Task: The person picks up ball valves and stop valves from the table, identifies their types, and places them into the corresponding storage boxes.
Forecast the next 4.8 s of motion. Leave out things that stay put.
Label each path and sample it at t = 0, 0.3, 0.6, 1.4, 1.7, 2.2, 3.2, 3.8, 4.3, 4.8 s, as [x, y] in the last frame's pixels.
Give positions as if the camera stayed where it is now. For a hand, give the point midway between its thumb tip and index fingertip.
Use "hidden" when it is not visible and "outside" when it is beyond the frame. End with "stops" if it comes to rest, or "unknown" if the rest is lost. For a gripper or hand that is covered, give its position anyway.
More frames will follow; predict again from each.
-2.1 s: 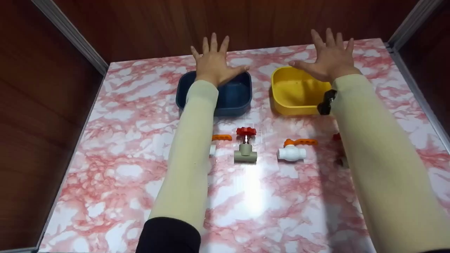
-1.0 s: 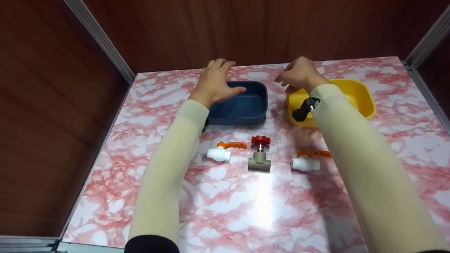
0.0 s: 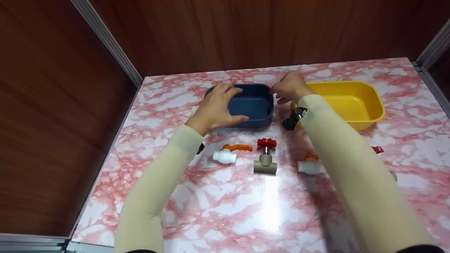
white ball valve with orange handle: [226, 155] [226, 155] [226, 155] [226, 155] [227, 155] [227, 155] [221, 141] [220, 127] [217, 114] [215, 108]
left hand: [248, 102] [243, 111] [240, 123] [234, 151] [233, 153] [233, 154] [229, 140] [227, 125] [225, 112] [222, 105]
right hand: [276, 88] [276, 90] [275, 93] [276, 95] stops

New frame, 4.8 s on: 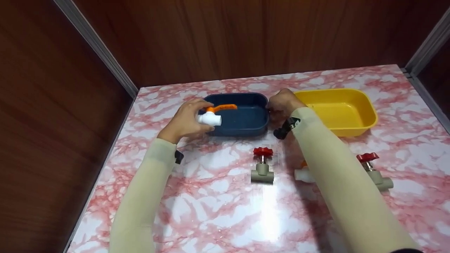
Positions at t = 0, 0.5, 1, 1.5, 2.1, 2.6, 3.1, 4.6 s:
white ball valve with orange handle: [210, 117] [212, 114] [213, 111] [213, 110] [215, 108] [218, 108] [219, 109] [221, 116]
left hand: [217, 115] [219, 111] [220, 108] [221, 107] [222, 105] [225, 105] [225, 107] [226, 114]

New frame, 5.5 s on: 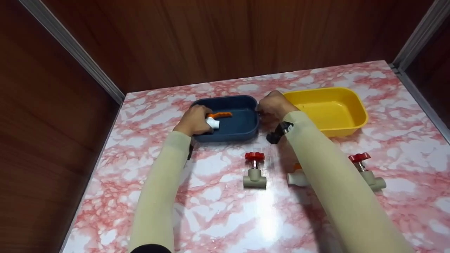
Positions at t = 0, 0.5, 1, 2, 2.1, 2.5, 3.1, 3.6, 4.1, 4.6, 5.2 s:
left hand: [216, 119] [215, 119] [216, 120] [193, 105] [194, 109] [195, 113] stops
right hand: [261, 108] [261, 108] [261, 108] [260, 108] [260, 107] [261, 108] [262, 104] [274, 115] [293, 131] [315, 145] [319, 162]

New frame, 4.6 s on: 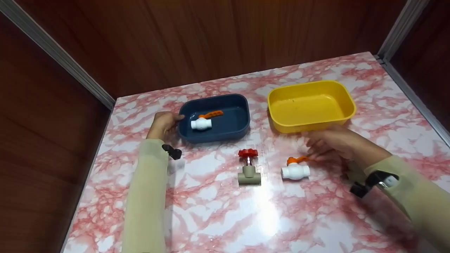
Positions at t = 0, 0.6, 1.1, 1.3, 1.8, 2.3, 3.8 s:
white ball valve with orange handle: [295, 170] [295, 170] [295, 170] [296, 170] [295, 170] [294, 168] [282, 124]
right hand: [307, 138] [311, 155] [307, 160] [306, 165] [302, 167] [300, 160] [289, 115]

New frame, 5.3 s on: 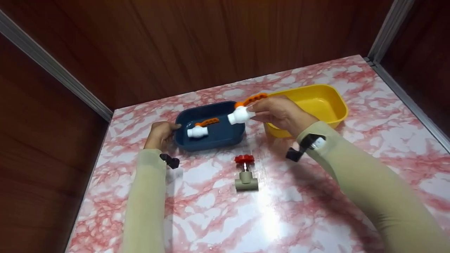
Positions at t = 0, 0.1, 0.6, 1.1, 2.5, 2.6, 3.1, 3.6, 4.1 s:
white ball valve with orange handle: [241, 113] [238, 114] [231, 115] [224, 117] [220, 123] [220, 123] [218, 124] stops
right hand: [253, 104] [249, 104] [241, 106] [233, 109] [230, 115] [229, 116] stops

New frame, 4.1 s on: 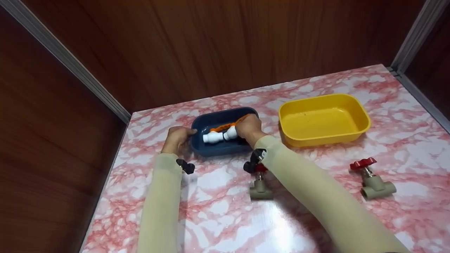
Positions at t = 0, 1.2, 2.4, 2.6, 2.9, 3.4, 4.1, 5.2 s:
left hand: [199, 130] [199, 130] [239, 149] [255, 165] [263, 173] [267, 177] [263, 176] [271, 183]
right hand: [243, 126] [258, 111] [366, 97] [365, 101] stops

